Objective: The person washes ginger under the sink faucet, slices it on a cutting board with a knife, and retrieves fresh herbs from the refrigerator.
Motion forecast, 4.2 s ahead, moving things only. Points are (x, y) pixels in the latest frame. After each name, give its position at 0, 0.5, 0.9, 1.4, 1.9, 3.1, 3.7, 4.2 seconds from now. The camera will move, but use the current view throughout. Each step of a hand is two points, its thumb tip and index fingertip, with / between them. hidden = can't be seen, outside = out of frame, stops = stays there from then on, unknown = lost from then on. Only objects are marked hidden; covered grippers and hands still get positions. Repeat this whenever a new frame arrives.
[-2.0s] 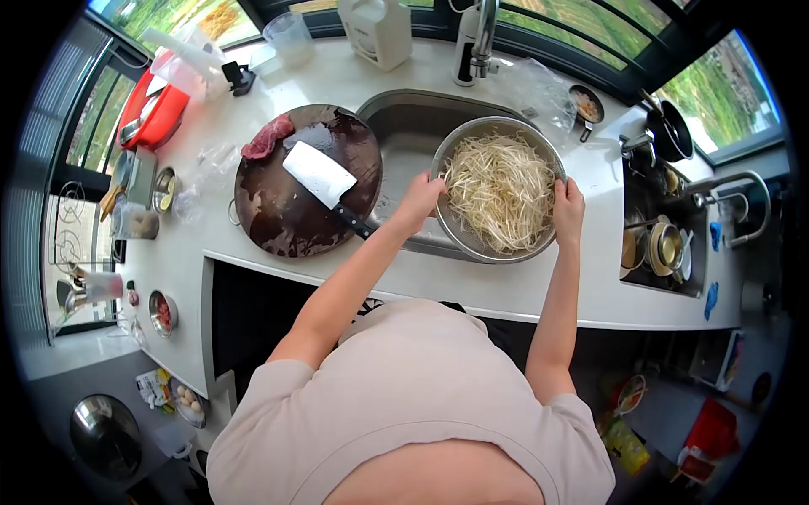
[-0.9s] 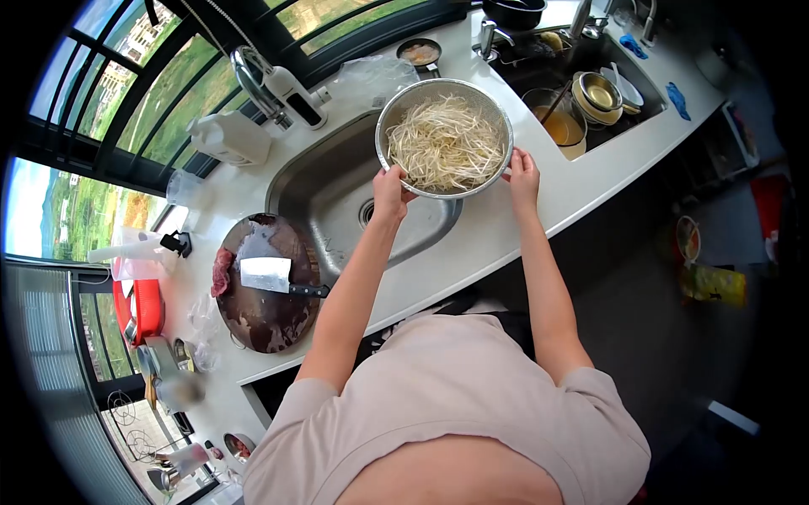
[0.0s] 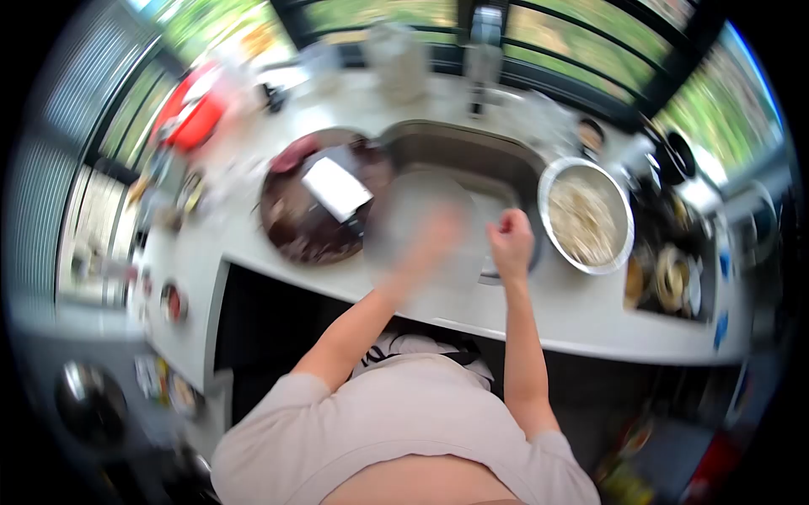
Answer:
left hand: (456, 231)/(455, 231) (463, 262)/(463, 225) (426, 240)/(418, 208) (234, 300)/(226, 286) (159, 322)/(157, 314) (122, 232)/(122, 229) (125, 283)/(124, 279) (165, 320)/(170, 318)
right hand: (493, 225)/(502, 227) (466, 242)/(484, 212) (444, 206)/(440, 184) (287, 254)/(280, 238) (169, 272)/(163, 264) (163, 136)/(165, 134) (165, 117)/(164, 116) (173, 113)/(177, 108)

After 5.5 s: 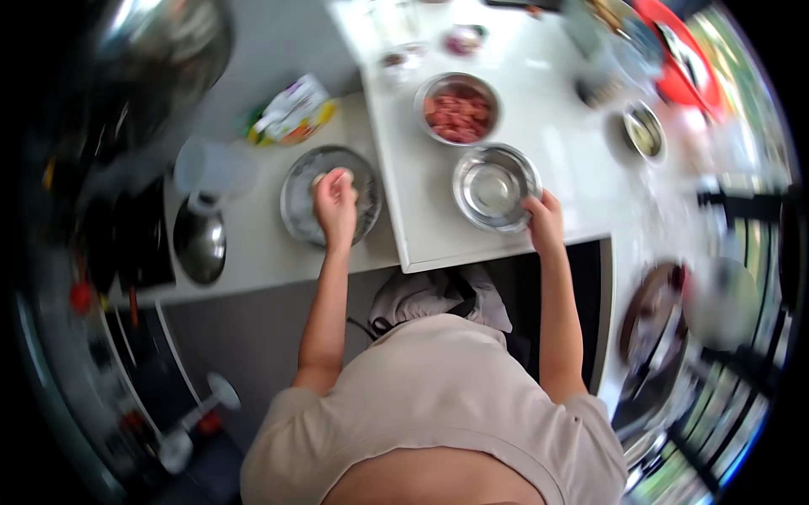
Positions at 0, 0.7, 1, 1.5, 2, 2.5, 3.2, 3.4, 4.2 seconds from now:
empty steel bowl: (496, 187) (584, 382) hidden hidden hidden hidden hidden hidden hidden
left hand: (344, 177)/(343, 172) (617, 408)/(621, 401) outside/(566, 503) outside outside outside outside stops
right hand: (527, 201)/(521, 193) (611, 433)/(623, 429) outside outside outside outside outside outside outside

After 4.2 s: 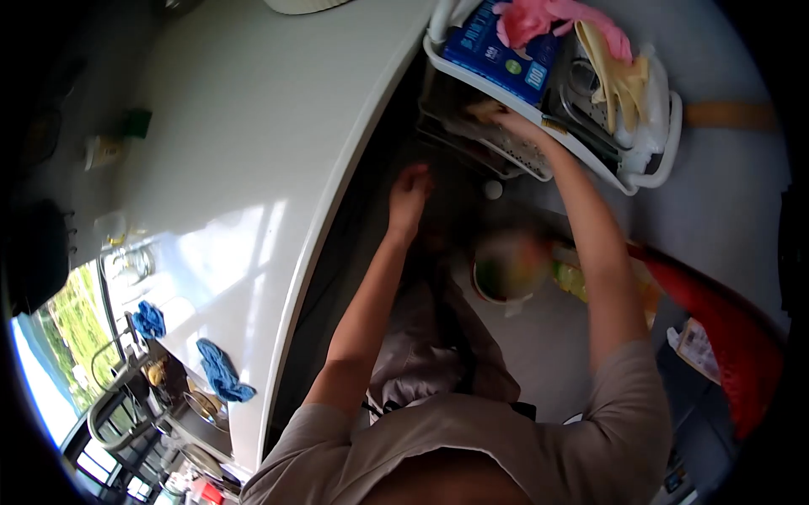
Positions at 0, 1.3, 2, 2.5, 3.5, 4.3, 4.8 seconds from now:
large knobby ginger piece: (483, 111) (208, 447) (176, 390) (178, 390) (181, 389) (178, 396) (184, 393)
left hand: (423, 174)/(425, 166) (206, 452)/(203, 444) (165, 396)/(167, 392) (172, 389)/(178, 381) (167, 384)/(174, 376) (174, 391)/(179, 395) (182, 380)/(190, 376)
right hand: (488, 109)/(488, 106) (156, 387)/(143, 383) (169, 386)/(171, 377) (172, 385)/(181, 379) (180, 395)/(184, 391) (176, 400)/(174, 395) (170, 396)/(181, 388)

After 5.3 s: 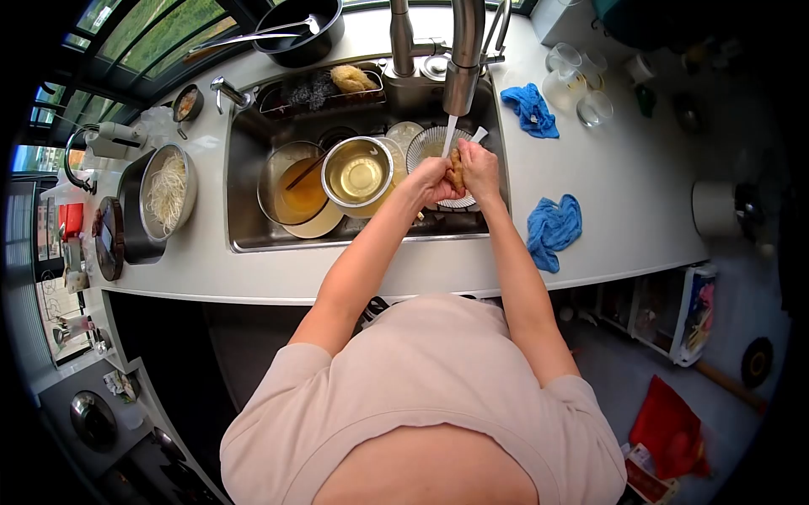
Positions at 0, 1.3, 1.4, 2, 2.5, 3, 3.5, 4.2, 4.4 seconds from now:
large knobby ginger piece: (455, 172) (463, 157) (459, 159) (480, 153) (472, 165) (480, 144) (462, 124) hidden hidden
left hand: (459, 158)/(466, 165) (437, 151)/(445, 158) (450, 153)/(455, 165) (437, 139)/(447, 145) (450, 135)/(447, 139) (456, 140)/(463, 134) (441, 136)/(449, 139) (435, 129)/(444, 144) (452, 138)/(462, 152)
right hand: (460, 140)/(462, 153) (473, 141)/(465, 146) (469, 138)/(464, 144) (495, 137)/(477, 130) (476, 147)/(473, 146) (471, 146)/(473, 138) (446, 125)/(449, 119) (454, 147)/(440, 158) (470, 138)/(462, 156)

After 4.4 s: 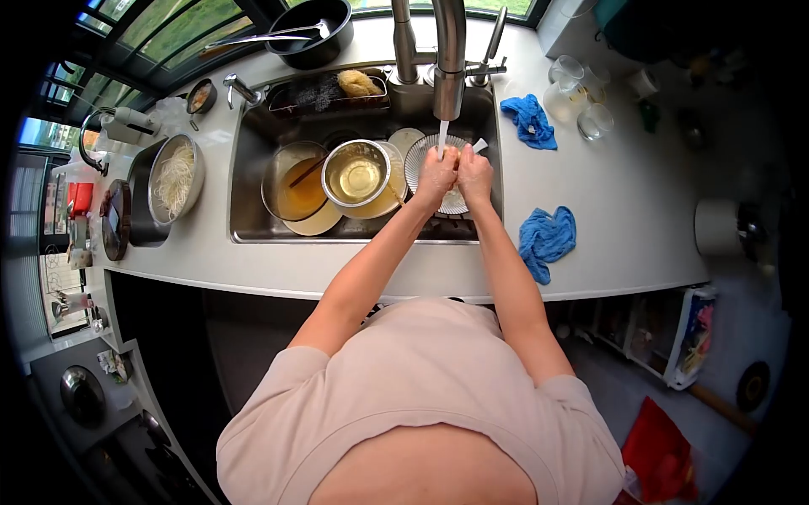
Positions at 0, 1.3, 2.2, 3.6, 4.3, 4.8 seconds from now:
large knobby ginger piece: hidden (362, 173) (157, 267) (91, 241) stops
left hand: (447, 144)/(456, 158) (385, 169)/(379, 161) (171, 256)/(171, 253) (113, 229)/(110, 220) (101, 247)/(96, 239) (104, 245)/(101, 237)
right hand: (465, 145)/(457, 163) (436, 84)/(445, 61) (189, 246)/(185, 237) (117, 238)/(112, 224) (104, 241)/(95, 233) (117, 239)/(109, 230)

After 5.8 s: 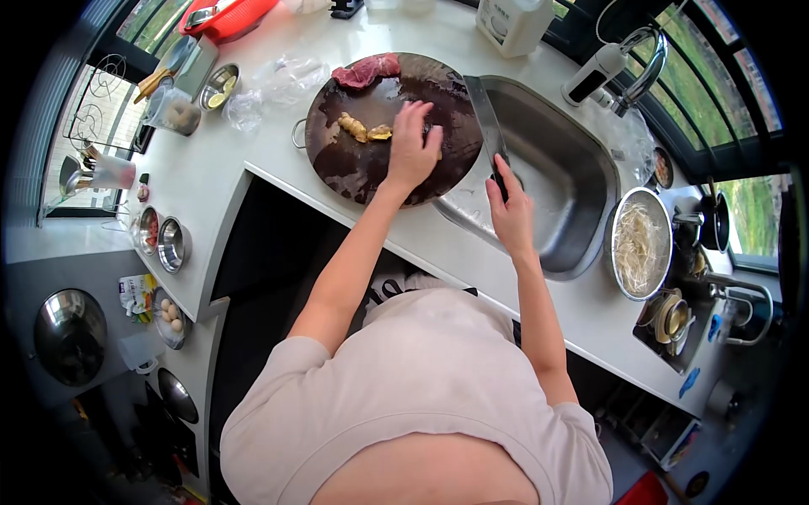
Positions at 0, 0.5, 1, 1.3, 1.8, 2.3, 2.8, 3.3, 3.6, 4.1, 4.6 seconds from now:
cleaver with black handle: (487, 129) (442, 154) (453, 166) (442, 144) (446, 146) (447, 150) (448, 153) (449, 157) (429, 141) (438, 144) (435, 147)
left hand: (431, 127)/(429, 108) (373, 140)/(373, 134) (434, 162)/(442, 152) (433, 161)/(443, 153) (428, 163)/(437, 159) (427, 164)/(436, 160) (427, 164)/(434, 161) (427, 163)/(433, 162) (424, 161)/(429, 161) (423, 155)/(430, 150) (384, 139)/(383, 123)
right hand: (491, 179)/(501, 153) (464, 201)/(469, 172) (484, 222)/(482, 206) (474, 204)/(472, 190) (478, 207)/(475, 194) (479, 208)/(473, 198) (485, 212)/(478, 201) (489, 214)/(480, 208) (465, 202)/(459, 192) (474, 205)/(470, 197) (472, 204)/(463, 194)

